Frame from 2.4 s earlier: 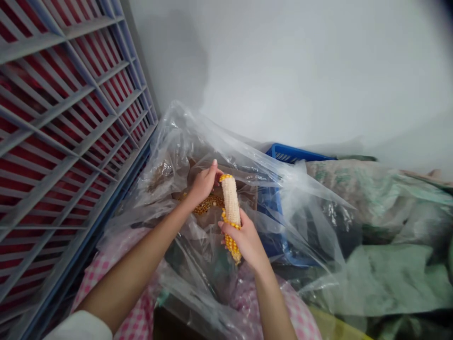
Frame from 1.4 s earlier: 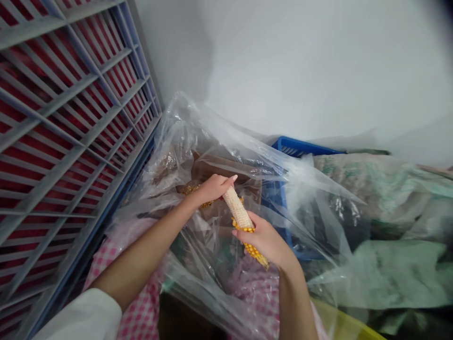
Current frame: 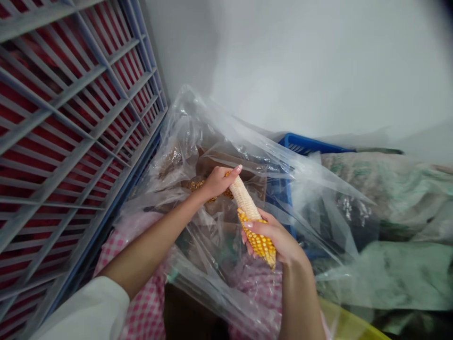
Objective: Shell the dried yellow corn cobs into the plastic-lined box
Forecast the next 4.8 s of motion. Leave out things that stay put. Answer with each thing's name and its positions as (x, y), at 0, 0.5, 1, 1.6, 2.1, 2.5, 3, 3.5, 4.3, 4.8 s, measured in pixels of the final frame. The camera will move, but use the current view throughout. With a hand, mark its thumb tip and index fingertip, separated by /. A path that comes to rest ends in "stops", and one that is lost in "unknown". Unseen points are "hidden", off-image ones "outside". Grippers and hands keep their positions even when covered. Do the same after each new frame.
partly shelled yellow corn cob: (251, 215) (247, 218) (239, 219) (246, 215) (249, 216) (250, 217) (247, 219) (246, 210) (239, 205) (240, 206)
left hand: (241, 168)/(229, 184) (239, 172)/(229, 194) (238, 175)/(228, 187) (241, 172)/(232, 185) (244, 172)/(242, 181) (242, 169)/(231, 188) (241, 170)/(230, 191) (231, 158)/(244, 172) (224, 156)/(238, 160) (228, 161)/(232, 156)
right hand: (245, 224)/(241, 218) (240, 213)/(236, 218) (228, 219)/(228, 214) (240, 215)/(236, 211) (241, 214)/(238, 212) (245, 214)/(241, 213) (239, 215)/(238, 215) (239, 206)/(236, 205) (232, 201)/(230, 200) (234, 201)/(231, 199)

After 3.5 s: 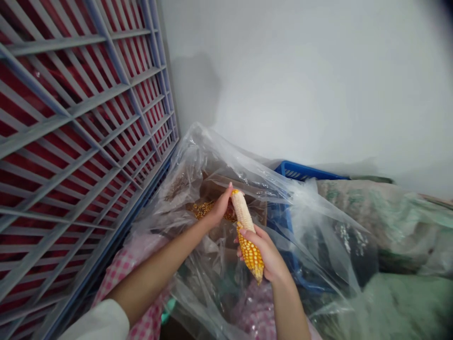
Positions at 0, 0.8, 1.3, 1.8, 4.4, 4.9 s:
partly shelled yellow corn cob: (246, 234) (239, 229) (241, 230) (242, 221) hidden (228, 215)
left hand: (233, 184)/(245, 197) (226, 182)/(239, 186) (230, 187)/(234, 182) (232, 187)/(234, 178) unknown
right hand: (240, 230)/(237, 229) (233, 224)/(232, 224) (235, 225)/(232, 223) (240, 223)/(234, 218) unknown

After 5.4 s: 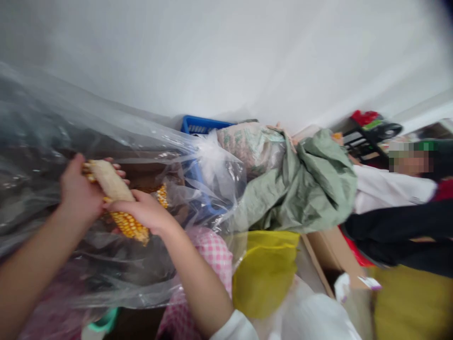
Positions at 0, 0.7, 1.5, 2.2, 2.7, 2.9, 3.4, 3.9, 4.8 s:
partly shelled yellow corn cob: (118, 199) (113, 212) (114, 213) (122, 208) (113, 205) (103, 201) (134, 180) (135, 180) (129, 183)
left hand: (92, 161)/(114, 162) (84, 163)/(97, 167) (79, 161)/(95, 161) (81, 159)/(105, 154) (99, 158)/(104, 159) (78, 151)/(88, 154) (117, 175)/(131, 176) (114, 175)/(121, 169) (120, 172)/(124, 190)
right hand: (98, 213)/(110, 205) (94, 214)/(101, 208) (96, 213)/(102, 207) (116, 200)/(109, 203) (102, 202)/(105, 198) (105, 197)/(98, 196) (145, 174)/(129, 185) (148, 174)/(126, 185) (144, 177)/(120, 194)

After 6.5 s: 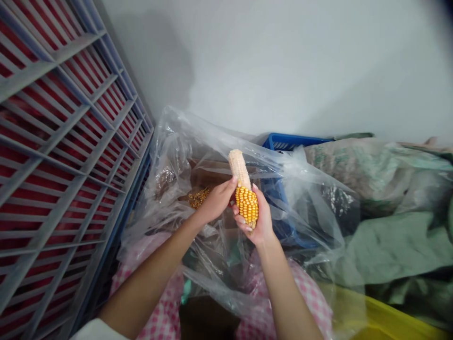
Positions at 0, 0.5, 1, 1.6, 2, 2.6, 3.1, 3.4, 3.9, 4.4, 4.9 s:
partly shelled yellow corn cob: (243, 188) (243, 192) (242, 190) (241, 189) (238, 191) (237, 190) (240, 189) (242, 187) (243, 188) (238, 189) (225, 192)
left hand: (239, 180)/(242, 194) (241, 184)/(242, 194) (236, 179)/(239, 194) (245, 187)/(244, 195) (241, 182)/(238, 196) (244, 182)/(238, 196) (250, 189)/(244, 197) (254, 193)/(248, 195) (252, 191)/(245, 198) (245, 183)/(241, 197) (230, 166)/(230, 176)
right hand: (251, 187)/(235, 197) (251, 189)/(235, 202) (250, 188)/(234, 200) (250, 187)/(233, 198) (248, 187)/(233, 202) (246, 188)/(230, 199) (251, 186)/(230, 196) (256, 184)/(231, 195) (258, 186)/(233, 198) (251, 187)/(230, 199) (232, 196)/(220, 199)

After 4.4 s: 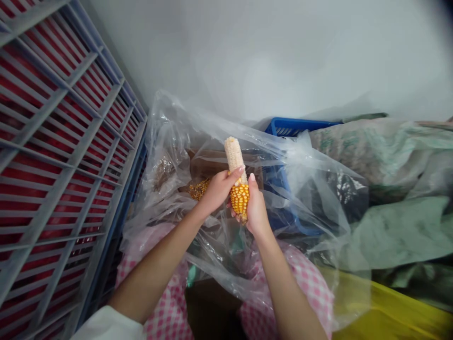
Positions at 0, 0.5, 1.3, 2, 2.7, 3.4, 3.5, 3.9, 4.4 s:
partly shelled yellow corn cob: (237, 178) (223, 182) (225, 186) (223, 185) (228, 189) (211, 178) (209, 176) (201, 176) (203, 171)
left hand: (245, 171)/(241, 187) (228, 154)/(229, 165) (232, 157)/(231, 170) (231, 154)/(230, 173) (240, 160)/(239, 178) (205, 142)/(216, 154) (200, 141)/(212, 153) (184, 137)/(203, 149) unknown
right hand: (251, 176)/(229, 189) (231, 186)/(219, 189) (229, 188)/(219, 194) (230, 189)/(216, 191) (242, 187)/(221, 186) (249, 184)/(235, 181) (259, 182)/(240, 170) (278, 182)/(239, 169) (230, 196)/(226, 178)

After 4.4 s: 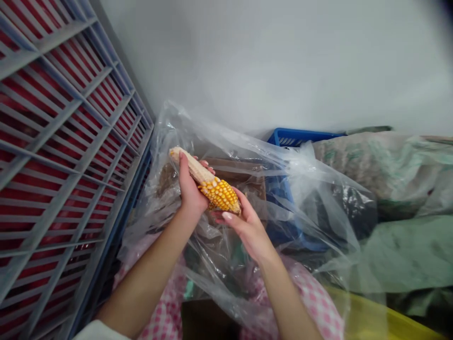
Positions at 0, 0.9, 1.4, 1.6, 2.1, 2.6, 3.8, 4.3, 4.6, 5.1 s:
partly shelled yellow corn cob: (206, 180) (255, 193) (252, 201) (253, 202) (255, 203) (255, 207) (260, 206) (267, 205) (273, 206) (266, 204)
right hand: (233, 207)/(229, 187) (281, 184)/(278, 184) (275, 185)/(272, 184) (277, 185)/(272, 185) (276, 185)/(272, 187) (276, 183)/(271, 189) (290, 184)/(280, 190) (299, 182)/(285, 188) (315, 182)/(296, 191) (306, 182)/(291, 192)

